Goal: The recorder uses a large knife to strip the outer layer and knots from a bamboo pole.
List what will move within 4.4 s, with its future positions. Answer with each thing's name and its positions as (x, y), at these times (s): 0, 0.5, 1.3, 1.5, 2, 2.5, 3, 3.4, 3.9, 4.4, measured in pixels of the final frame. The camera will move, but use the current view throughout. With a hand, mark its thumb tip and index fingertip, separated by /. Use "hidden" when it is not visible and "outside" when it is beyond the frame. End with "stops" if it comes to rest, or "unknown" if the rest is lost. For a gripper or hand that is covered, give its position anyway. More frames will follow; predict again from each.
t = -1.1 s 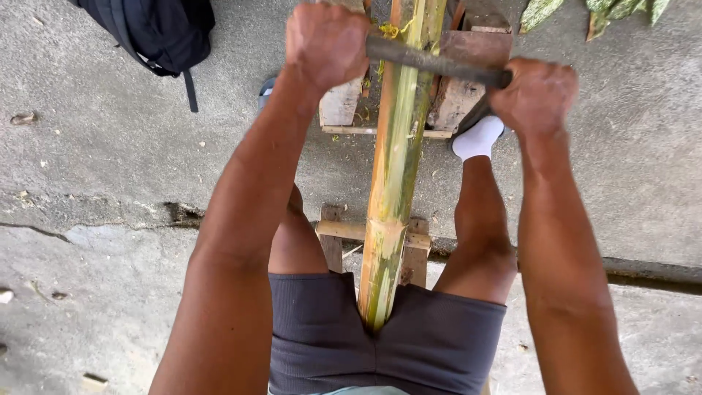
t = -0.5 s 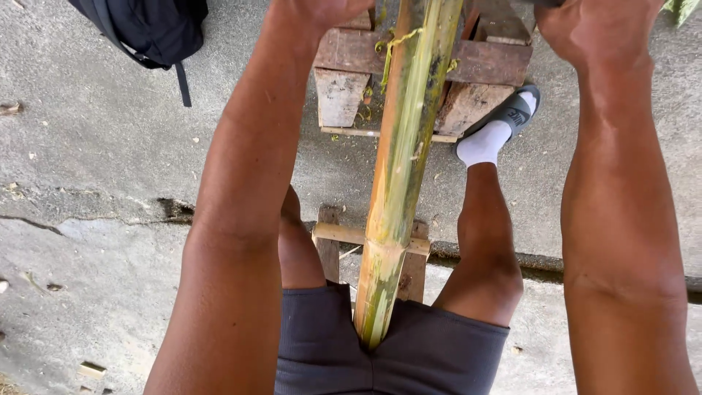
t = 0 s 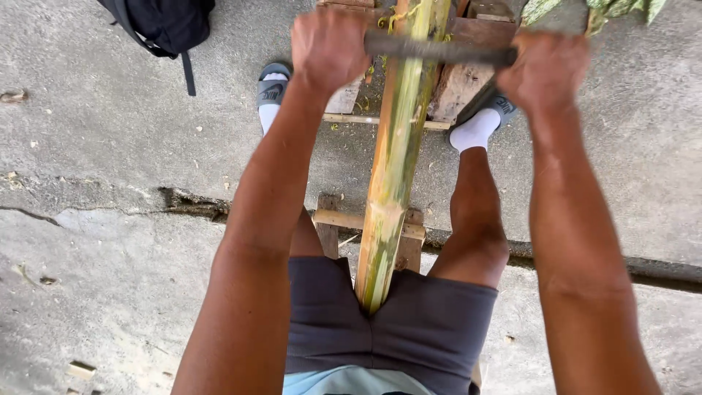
large dark-bladed knife: (443, 52) (414, 221) (423, 160) (419, 180) (414, 175) (409, 166) (414, 180) (428, 159) (453, 84) (447, 165)
left hand: (356, 36)/(357, 29) (346, 212)/(342, 211) (383, 163)/(357, 158) (383, 177)/(358, 168) (379, 178)/(357, 165) (372, 167)/(353, 154) (380, 177)/(359, 160) (401, 165)/(373, 155) (428, 76)/(405, 55) (430, 165)/(397, 156)
right hand: (507, 56)/(521, 65) (442, 229)/(460, 216) (413, 171)/(442, 174) (411, 185)/(441, 189) (407, 183)/(440, 186) (404, 173)/(436, 178) (414, 179)/(441, 188) (427, 165)/(452, 172) (444, 89)/(465, 103) (442, 168)/(456, 175)

